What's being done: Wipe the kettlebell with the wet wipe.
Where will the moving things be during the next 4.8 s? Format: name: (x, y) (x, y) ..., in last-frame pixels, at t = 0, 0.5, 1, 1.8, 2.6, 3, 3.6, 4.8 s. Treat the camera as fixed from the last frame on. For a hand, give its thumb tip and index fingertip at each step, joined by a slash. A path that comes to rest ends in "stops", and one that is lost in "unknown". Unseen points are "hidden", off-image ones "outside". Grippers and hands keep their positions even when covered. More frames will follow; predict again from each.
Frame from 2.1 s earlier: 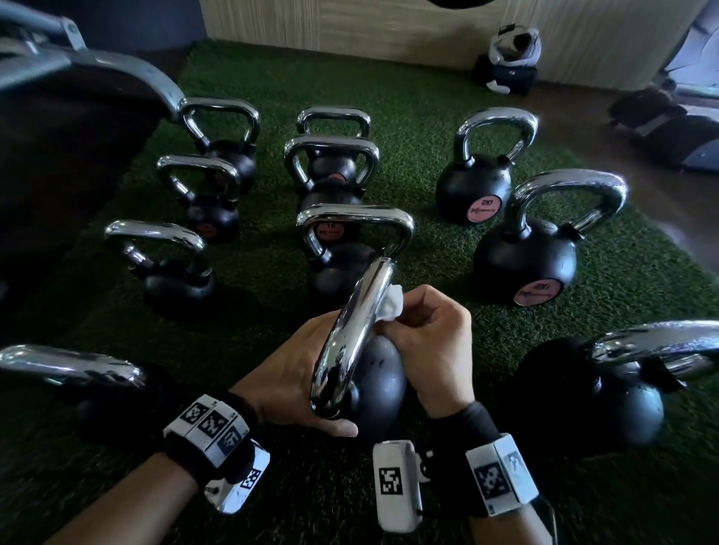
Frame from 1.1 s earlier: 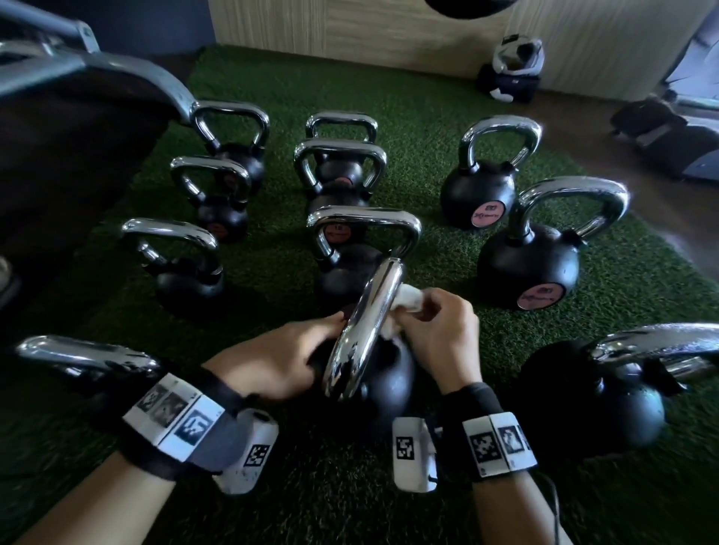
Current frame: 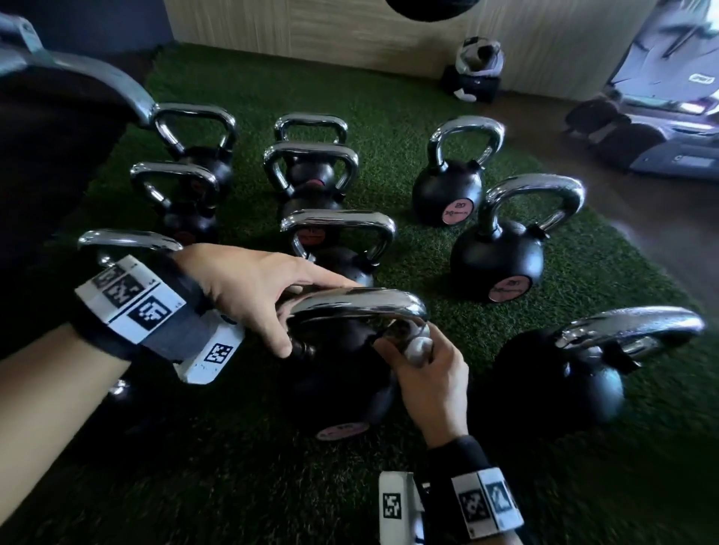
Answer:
white wet wipe: (418, 348) (503, 348) (716, 324) (673, 311) (644, 383) (612, 413) (688, 334) (549, 349)
black kettlebell with chrome handle: (346, 362) (317, 349) stops
black kettlebell with chrome handle: (579, 369) (579, 369) (579, 369) (619, 362) (597, 364) (632, 355) (634, 350) (573, 357)
left hand: (289, 357)/(370, 292) (494, 360)/(541, 312) (521, 411)/(536, 364) (592, 408)/(558, 363) (572, 402)/(554, 361) (596, 388)/(623, 397) (679, 339)/(681, 309) (544, 364)/(537, 333)
right hand: (377, 346)/(396, 342) (505, 339)/(505, 313) outside (700, 342)/(685, 304) (652, 384)/(644, 377) (607, 420)/(622, 404) (611, 344)/(621, 341) (601, 345)/(611, 349)

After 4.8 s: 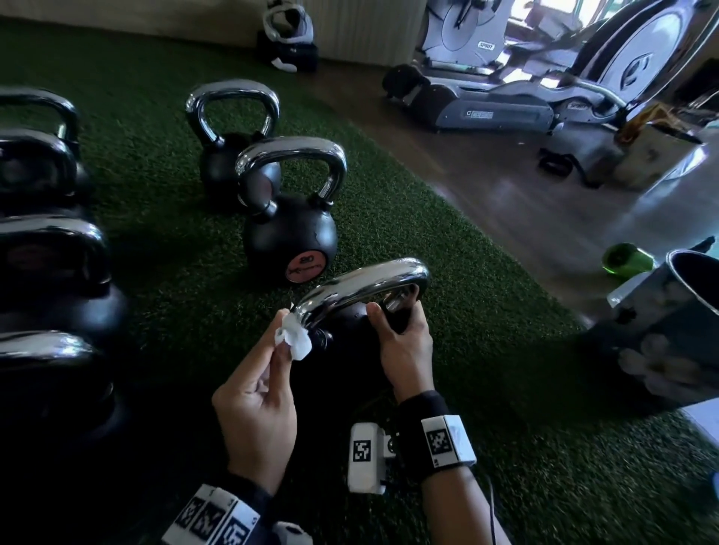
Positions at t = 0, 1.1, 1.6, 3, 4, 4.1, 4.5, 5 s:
white wet wipe: (293, 335) hidden hidden (329, 381) (359, 332) (395, 305) hidden hidden
black kettlebell with chrome handle: (354, 326) (361, 326) (357, 325) (350, 325) (364, 299) (364, 299) (352, 326) (354, 328)
left hand: (290, 353)/(277, 321) (356, 287)/(360, 278) (354, 262)/(373, 252) (315, 381)/(334, 328) (331, 351)/(355, 323) (314, 364)/(322, 288) (366, 400)/(329, 310) (365, 393)/(334, 314)
right hand: (373, 307)/(385, 307) (363, 332)/(383, 309) (364, 328)/(375, 304) (369, 327)/(375, 305) (386, 342)/(387, 317) (412, 315)/(417, 296) (374, 281)/(370, 272) (383, 272)/(384, 250)

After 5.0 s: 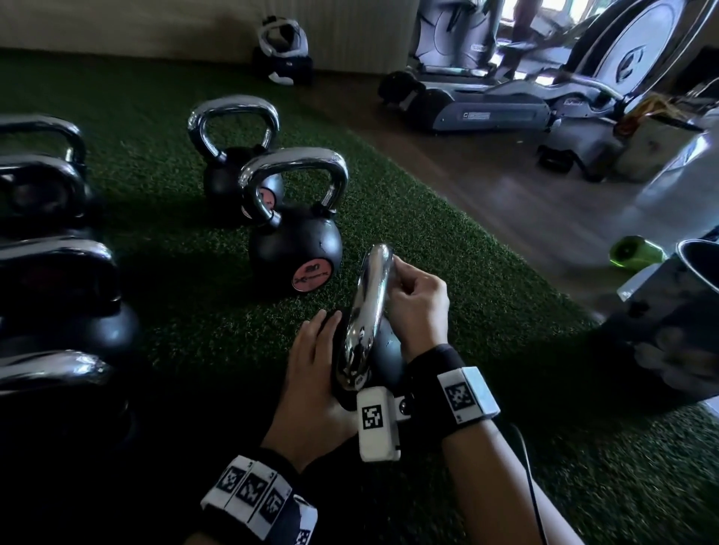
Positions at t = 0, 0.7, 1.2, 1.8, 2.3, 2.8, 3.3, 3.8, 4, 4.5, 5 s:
white wet wipe: hidden (383, 273) (365, 377) (369, 381) (370, 368) (382, 291) (351, 271) (345, 292) (396, 281) (404, 302) (412, 324)
left hand: (378, 399)/(342, 322) (391, 404)/(339, 309) (376, 381)/(344, 314) (380, 425)/(357, 326) (380, 427)/(355, 327) (379, 430)/(339, 314) (377, 408)/(336, 317) (376, 419)/(337, 311) (381, 393)/(337, 288) (377, 372)/(361, 282) (341, 344)/(361, 258)
right hand: (390, 277)/(390, 255) (398, 308)/(389, 273) (371, 386)/(376, 349) (369, 357)/(349, 358) (369, 347)/(360, 338) (376, 306)/(367, 283) (378, 268)/(390, 272) (375, 287)/(381, 292) (395, 284)/(398, 265) (358, 304)/(365, 290) (391, 322)/(415, 320)

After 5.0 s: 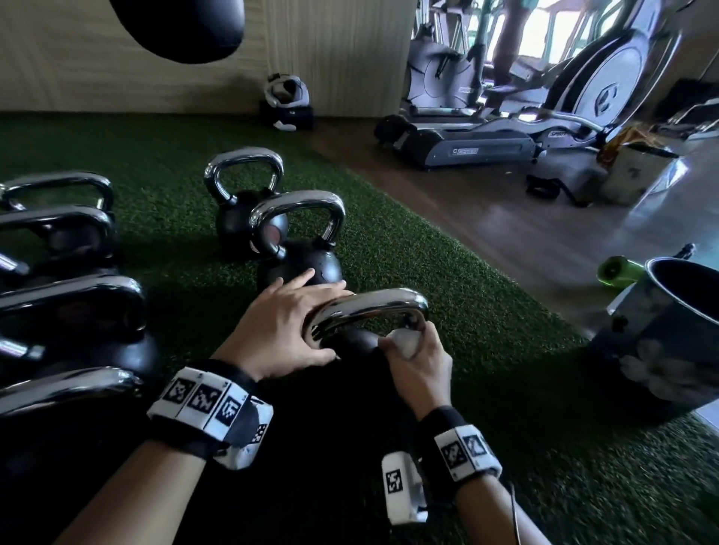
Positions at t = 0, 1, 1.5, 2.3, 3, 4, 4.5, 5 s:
white wet wipe: (404, 342) (424, 237) (359, 185) (319, 178) (310, 199) (345, 229) (309, 197) (279, 169)
black kettlebell with chrome handle: (359, 351) (359, 377) (359, 377) hidden hidden hidden hidden hidden
black kettlebell with chrome handle: (298, 249) (298, 249) (298, 249) (302, 256) (299, 251) (306, 250) (321, 227) (309, 249)
left hand: (339, 360)/(354, 283) (308, 294)/(342, 265) (244, 222)/(258, 217) (303, 257)/(293, 256) (304, 248)/(290, 245) (290, 257)/(274, 268) (298, 187)/(309, 192) (270, 160)/(268, 149)
right hand: (385, 341)/(407, 338) (411, 257)/(410, 239) (356, 197)/(355, 172) (324, 185)/(314, 156) (333, 211)/(311, 191) (345, 228)/(342, 220) (310, 202)/(311, 185) (340, 220)/(334, 198)

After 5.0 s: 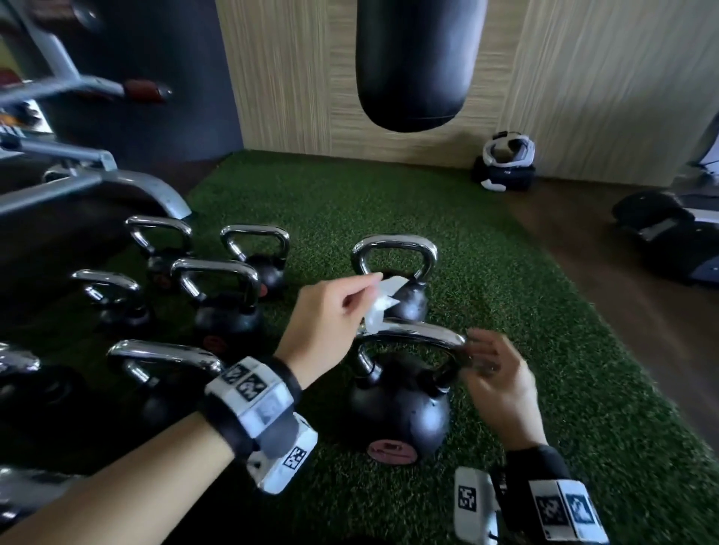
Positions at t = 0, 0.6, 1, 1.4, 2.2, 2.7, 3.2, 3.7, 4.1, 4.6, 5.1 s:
white wet wipe: (382, 301) (390, 324) (346, 339) (358, 377) (385, 339) (383, 340) (390, 318) (399, 326) (407, 380) (401, 407) (406, 332)
black kettlebell with chrome handle: (402, 393) (405, 394) (402, 393) (401, 393) (397, 378) (402, 384) (401, 385) (399, 386) (402, 385) stops
left hand: (372, 290)/(380, 273) (378, 323)/(385, 310) (338, 330)/(350, 323) (357, 371)/(363, 373) (390, 335)/(368, 352) (382, 343)/(379, 350) (389, 314)/(390, 304) (397, 330)/(395, 316) (404, 389)/(401, 375) (402, 414)/(399, 408) (407, 334)/(382, 329)
right hand: (460, 371)/(465, 338) (422, 388)/(437, 371) (422, 390)/(436, 372) (423, 394)/(435, 371) (388, 431)/(395, 401) (418, 424)/(416, 376) (419, 427)/(421, 377) (420, 430)/(422, 378) (418, 427)/(424, 377) (418, 424)/(425, 376) (419, 351)/(416, 332)

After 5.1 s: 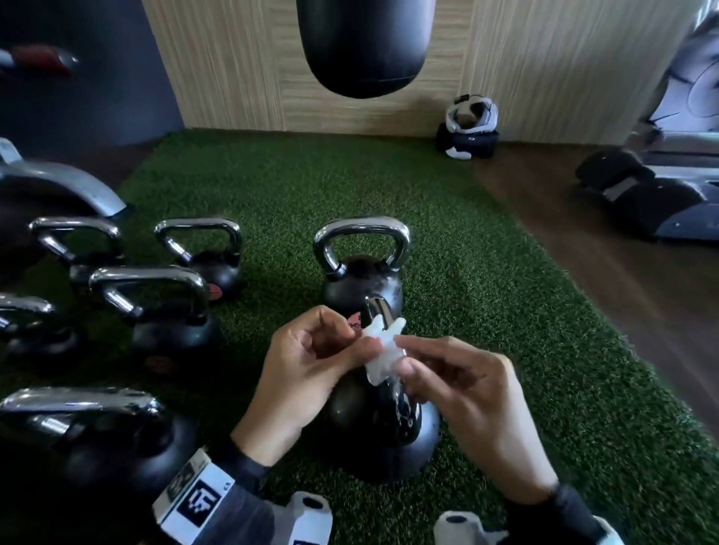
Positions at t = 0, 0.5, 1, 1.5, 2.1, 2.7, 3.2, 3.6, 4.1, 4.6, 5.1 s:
white wet wipe: (384, 348) (437, 330) (455, 334) (422, 343) (412, 343) (408, 336) (392, 406) (383, 436) (383, 413) (388, 399) (399, 355)
black kettlebell with chrome handle: (384, 405) (384, 405) (392, 391) (384, 380) (381, 381) (379, 387) (377, 389) (375, 388) (374, 389) (375, 390) (380, 390)
left hand: (386, 349)/(353, 346) (341, 381)/(349, 310) (422, 444)/(366, 358) (391, 443)/(388, 340) (387, 446)/(379, 341) (385, 449)/(379, 346) (385, 449)/(380, 354) (385, 446)/(379, 350) (386, 446)/(386, 356) (383, 451)/(368, 350) (388, 450)/(378, 364)
right hand: (402, 373)/(397, 346) (442, 338)/(444, 328) (455, 338)/(464, 315) (417, 351)/(423, 332) (401, 343)/(405, 320) (408, 357)/(403, 320) (385, 417)/(382, 392) (378, 438)/(379, 436) (380, 412)/(363, 424) (370, 403)/(359, 408) (388, 360)/(372, 360)

